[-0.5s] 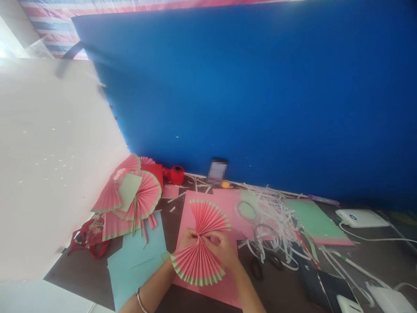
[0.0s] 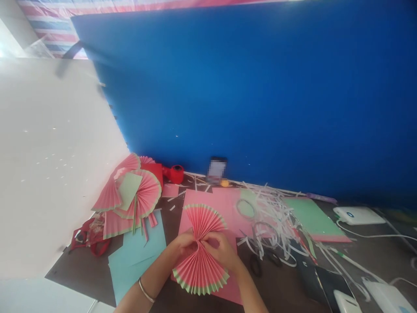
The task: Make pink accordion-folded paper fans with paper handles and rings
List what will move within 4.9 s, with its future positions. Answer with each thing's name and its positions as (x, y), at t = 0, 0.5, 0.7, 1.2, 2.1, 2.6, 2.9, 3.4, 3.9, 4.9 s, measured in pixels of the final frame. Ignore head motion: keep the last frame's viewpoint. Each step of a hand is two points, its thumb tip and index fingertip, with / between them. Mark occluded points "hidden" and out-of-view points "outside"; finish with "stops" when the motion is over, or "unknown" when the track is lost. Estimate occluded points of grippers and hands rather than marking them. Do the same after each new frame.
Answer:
pink pleated paper fan with green edge: (199, 243) (201, 241) (205, 235) (207, 233) (205, 231) (204, 232) (204, 232) (205, 234) (204, 234) (203, 231)
right hand: (201, 239)/(199, 244) (204, 238)/(203, 242) (208, 233)/(206, 237) (211, 233)/(206, 235) (211, 237)/(203, 234) (210, 232)/(204, 234) (210, 233)/(205, 231) (213, 237)/(206, 233) (213, 236)/(205, 234) (210, 232)/(204, 236)

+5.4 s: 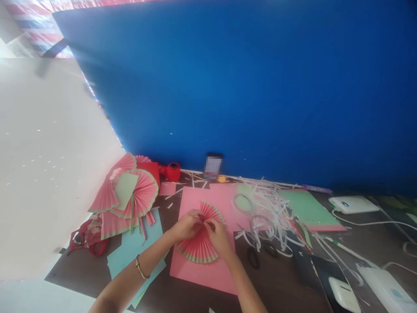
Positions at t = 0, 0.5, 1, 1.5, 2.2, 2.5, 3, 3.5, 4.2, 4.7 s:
left hand: (199, 225)/(204, 228) (200, 222)/(203, 225) (201, 219)/(201, 221) (202, 216)/(199, 220) (206, 217)/(206, 220) (210, 221)/(211, 223) (212, 227)/(213, 228) (210, 223)/(210, 225) (205, 225)/(207, 224) (203, 232)/(207, 232)
right hand: (206, 223)/(202, 225) (208, 221)/(207, 221) (212, 222)/(211, 220) (214, 226)/(209, 222) (213, 226)/(208, 221) (211, 222)/(207, 217) (209, 215)/(208, 212) (212, 227)/(210, 228) (209, 231)/(205, 232) (210, 223)/(201, 221)

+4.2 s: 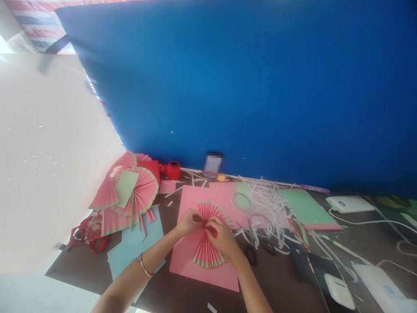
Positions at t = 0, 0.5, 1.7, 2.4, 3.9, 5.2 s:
pink pleated paper fan with green edge: (207, 226) (207, 226) (205, 225) (203, 225) (201, 229) (193, 227)
left hand: (204, 223)/(206, 222) (203, 229)/(206, 229) (199, 229)/(205, 229) (197, 226)/(202, 226) (192, 225)/(193, 225) (160, 219)/(165, 219)
right hand: (208, 228)/(205, 229) (210, 221)/(201, 219) (206, 221)/(203, 225) (206, 221)/(204, 226) (206, 228)/(205, 229) (193, 221)/(188, 224)

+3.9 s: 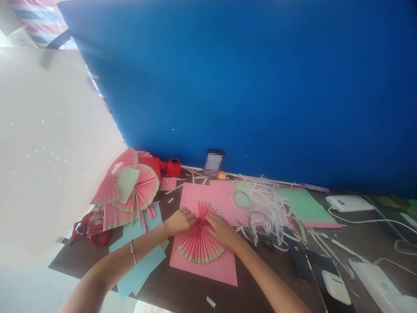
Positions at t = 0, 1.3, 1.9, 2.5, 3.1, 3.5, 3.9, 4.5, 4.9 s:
pink pleated paper fan with green edge: (201, 225) (194, 223) (196, 220) (199, 217) (202, 225) (198, 220) (194, 218) (187, 213) (185, 217)
left hand: (193, 221)/(193, 221) (161, 215)/(165, 215) (189, 222)/(194, 212) (190, 218)/(195, 216) (195, 219)/(195, 226) (193, 213)/(194, 218) (188, 209)/(193, 212) (185, 212)/(188, 210) (185, 215)/(190, 214)
right hand: (207, 225)/(205, 226) (194, 218)/(188, 220) (199, 217)/(197, 220) (201, 212)/(201, 215) (207, 210)/(209, 216) (207, 212)/(207, 216) (202, 213)/(202, 217) (192, 211)/(192, 215) (193, 211)/(190, 214)

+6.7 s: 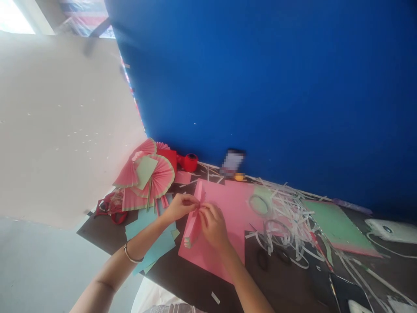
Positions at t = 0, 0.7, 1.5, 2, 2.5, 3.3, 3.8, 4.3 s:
pink pleated paper fan with green edge: (197, 211) (197, 208) (196, 210) (201, 213) (205, 214) (235, 213) (234, 210) (234, 206)
left hand: (199, 205)/(201, 205) (195, 208)/(202, 209) (194, 208)/(201, 210) (200, 209)/(204, 210) (206, 208)/(208, 206) (238, 209)/(238, 211) (239, 204)/(234, 200) (239, 202)/(234, 197)
right hand: (203, 212)/(196, 211) (203, 208)/(196, 203) (204, 208)/(201, 209) (205, 209)/(202, 208) (209, 208)/(206, 208) (237, 221)/(241, 218) (239, 210)/(237, 206) (240, 207)/(237, 206)

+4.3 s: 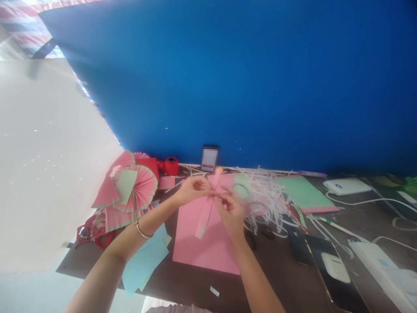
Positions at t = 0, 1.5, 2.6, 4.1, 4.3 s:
pink pleated paper fan with green edge: (211, 197) (210, 201) (211, 207) (203, 211) (203, 211)
left hand: (213, 193)/(209, 189) (211, 198)/(213, 202) (212, 200)/(213, 195) (203, 199)/(204, 200) (203, 199)/(203, 202)
right hand: (216, 197)/(214, 197) (215, 199)/(215, 198) (212, 202)/(209, 200) (207, 209)/(206, 210) (208, 209)/(206, 210)

